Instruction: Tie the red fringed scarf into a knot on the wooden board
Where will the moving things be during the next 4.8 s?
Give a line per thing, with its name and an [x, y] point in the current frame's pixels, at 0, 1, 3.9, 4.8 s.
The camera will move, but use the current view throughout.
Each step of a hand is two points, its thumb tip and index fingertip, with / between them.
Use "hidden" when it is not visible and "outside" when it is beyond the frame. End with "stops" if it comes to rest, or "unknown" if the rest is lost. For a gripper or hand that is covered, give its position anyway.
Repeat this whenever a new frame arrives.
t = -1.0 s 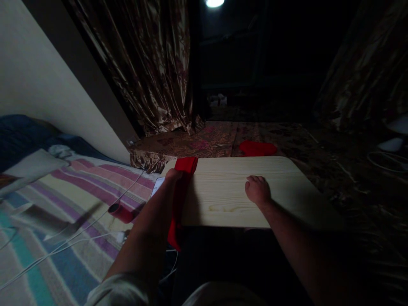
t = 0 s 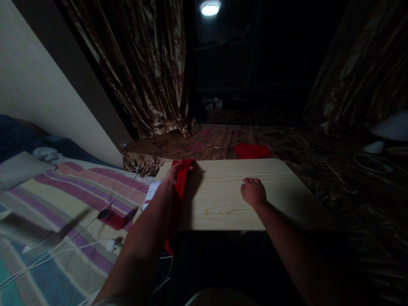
red fringed scarf: [181, 178] [202, 177] [233, 175] [216, 178]
left hand: [185, 163]/[191, 167] [210, 189]/[209, 185] [208, 181]/[205, 186] [206, 181]/[205, 189]
right hand: [244, 184]/[243, 182] [196, 163]/[195, 159] [265, 174]/[264, 170] [230, 181]/[232, 173]

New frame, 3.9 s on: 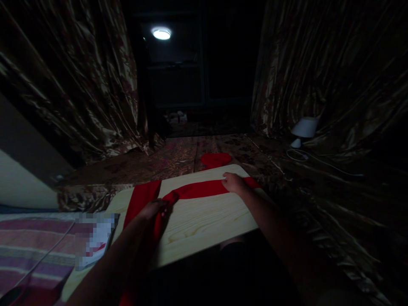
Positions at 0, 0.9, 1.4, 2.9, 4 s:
red fringed scarf: [194, 190] [179, 197] [182, 195] [182, 196] [176, 188]
left hand: [169, 202]/[167, 209] [167, 204]/[168, 212] [167, 202]/[165, 197] [169, 206]/[167, 203] [142, 209]/[149, 202]
right hand: [224, 182]/[223, 178] [193, 196]/[196, 187] stops

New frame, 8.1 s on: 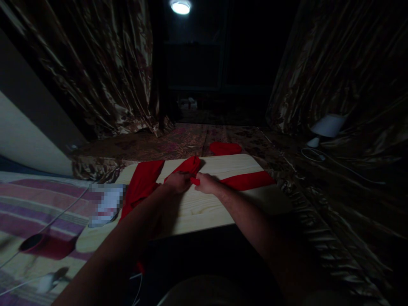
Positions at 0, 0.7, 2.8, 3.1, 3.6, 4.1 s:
red fringed scarf: [195, 181] [203, 178] [199, 169] [202, 169] stops
right hand: [196, 188]/[196, 180] [268, 190]/[268, 187] [223, 170]/[222, 172] stops

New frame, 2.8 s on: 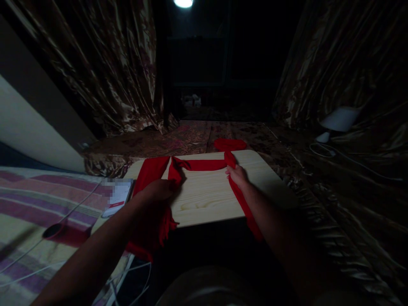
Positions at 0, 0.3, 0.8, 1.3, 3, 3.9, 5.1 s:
red fringed scarf: [204, 165] [207, 165] [209, 165] [208, 165] [225, 161] [219, 164] [220, 161]

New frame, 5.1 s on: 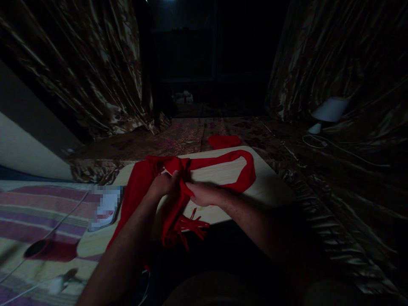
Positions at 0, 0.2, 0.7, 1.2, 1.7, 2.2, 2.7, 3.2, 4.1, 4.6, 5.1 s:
red fringed scarf: [214, 161] [213, 161] [204, 165] [210, 185] [214, 181] [211, 182] [214, 181] [210, 193] [206, 182] [208, 181] [208, 185]
left hand: [178, 173]/[173, 182] [184, 183]/[179, 186] [172, 183]/[176, 179] [189, 179]/[195, 175] [190, 168]/[185, 165] [184, 162]/[177, 166] [204, 174]/[192, 170] [186, 167]/[183, 160] [181, 167]/[174, 165] [180, 167]/[175, 166] unknown
right hand: [192, 199]/[185, 191] [187, 208]/[180, 204] [209, 176]/[215, 169] [200, 173]/[189, 167] [215, 168]/[217, 162] [221, 152]/[226, 151] [211, 166]/[222, 167] [232, 166]/[229, 163] [234, 166]/[235, 161] [259, 166]/[258, 165] [225, 169]/[225, 157]

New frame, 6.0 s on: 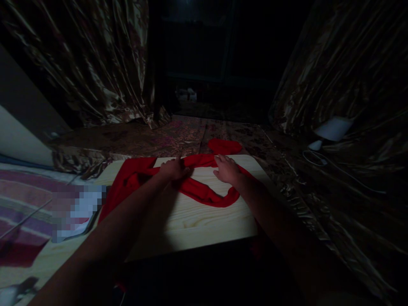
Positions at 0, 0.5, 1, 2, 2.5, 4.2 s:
red fringed scarf: [204, 194] [190, 187] [189, 184] [205, 190] [198, 197] [207, 197]
right hand: [215, 171]/[215, 158] [189, 201]/[191, 187] [190, 197]/[192, 186] unknown

